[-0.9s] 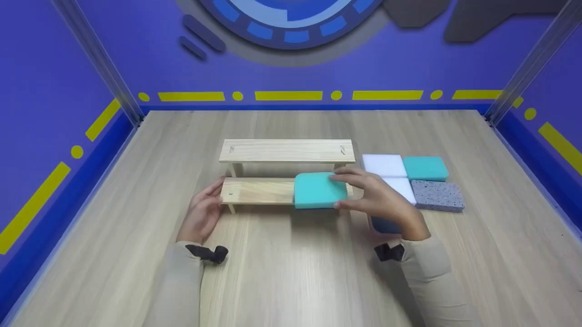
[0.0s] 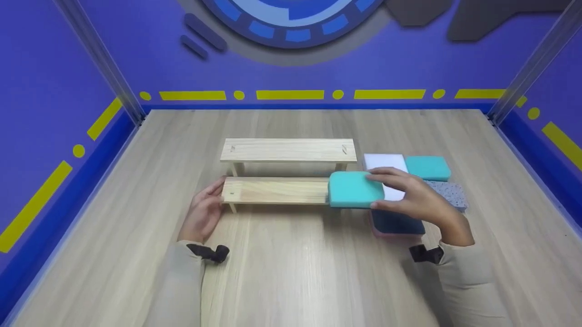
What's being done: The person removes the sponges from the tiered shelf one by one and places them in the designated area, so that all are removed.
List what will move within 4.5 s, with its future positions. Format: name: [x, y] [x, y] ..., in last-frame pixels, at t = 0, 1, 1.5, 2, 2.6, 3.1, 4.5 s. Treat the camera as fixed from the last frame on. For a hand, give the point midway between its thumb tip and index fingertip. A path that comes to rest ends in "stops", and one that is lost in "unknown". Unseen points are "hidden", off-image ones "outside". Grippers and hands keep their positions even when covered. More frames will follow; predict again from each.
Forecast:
teal sponge: [356, 189] [387, 190] [404, 193] [418, 196] [438, 200] [449, 206] [453, 218]
right hand: [373, 195] [406, 195] [423, 199] [438, 202] [456, 204] [464, 208] [465, 219]

